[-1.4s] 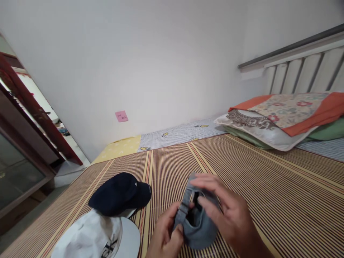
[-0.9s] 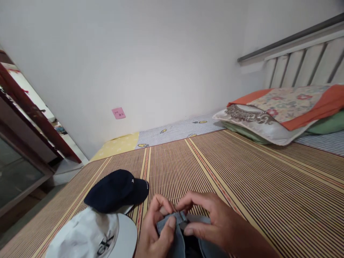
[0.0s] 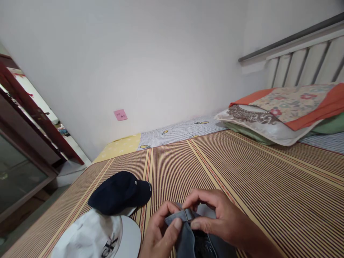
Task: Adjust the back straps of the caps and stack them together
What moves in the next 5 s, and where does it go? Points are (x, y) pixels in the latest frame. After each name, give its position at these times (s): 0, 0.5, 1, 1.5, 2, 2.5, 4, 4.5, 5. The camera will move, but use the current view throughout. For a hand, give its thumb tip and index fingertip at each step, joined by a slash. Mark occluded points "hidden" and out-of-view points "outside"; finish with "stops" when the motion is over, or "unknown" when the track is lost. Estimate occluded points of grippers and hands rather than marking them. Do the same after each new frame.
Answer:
gray baseball cap: (200, 237) (199, 237) (198, 238) (197, 236) (197, 237) (198, 237) (202, 236) (204, 231) (197, 232)
left hand: (179, 218)/(180, 224) (179, 211)/(177, 221) (182, 210)/(177, 219) (179, 205)/(176, 215) (182, 208)/(180, 215) (182, 206)/(178, 208) (189, 214)/(191, 207) (191, 213)/(189, 206) (185, 211)/(187, 204)
right hand: (191, 226)/(184, 215) (191, 225)/(184, 217) (189, 220)/(182, 216) (190, 216)/(182, 211) (188, 214)/(179, 211) (190, 211)/(180, 211) (199, 214)/(194, 209) (197, 208)/(195, 201) (195, 208)/(189, 205)

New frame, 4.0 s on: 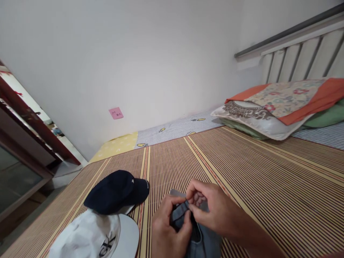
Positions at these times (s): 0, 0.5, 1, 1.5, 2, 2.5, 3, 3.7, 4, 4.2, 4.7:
gray baseball cap: (198, 231) (200, 227) (193, 227) (194, 227) (195, 225) (196, 214) (207, 198) (196, 204) (201, 210) (201, 213) (125, 202)
left hand: (186, 210)/(187, 203) (187, 209)/(185, 202) (182, 207)/(183, 201) (184, 207)/(183, 201) (177, 200)/(173, 197) (167, 195)/(160, 183) unknown
right hand: (195, 209)/(190, 205) (193, 205)/(191, 197) (191, 205)/(185, 202) (189, 191)/(185, 197) (186, 195)/(188, 201) (202, 168)/(205, 173) (224, 157)/(222, 159) (195, 182)/(189, 178) (198, 176)/(194, 180) (198, 178)/(197, 182) (192, 189)/(190, 188)

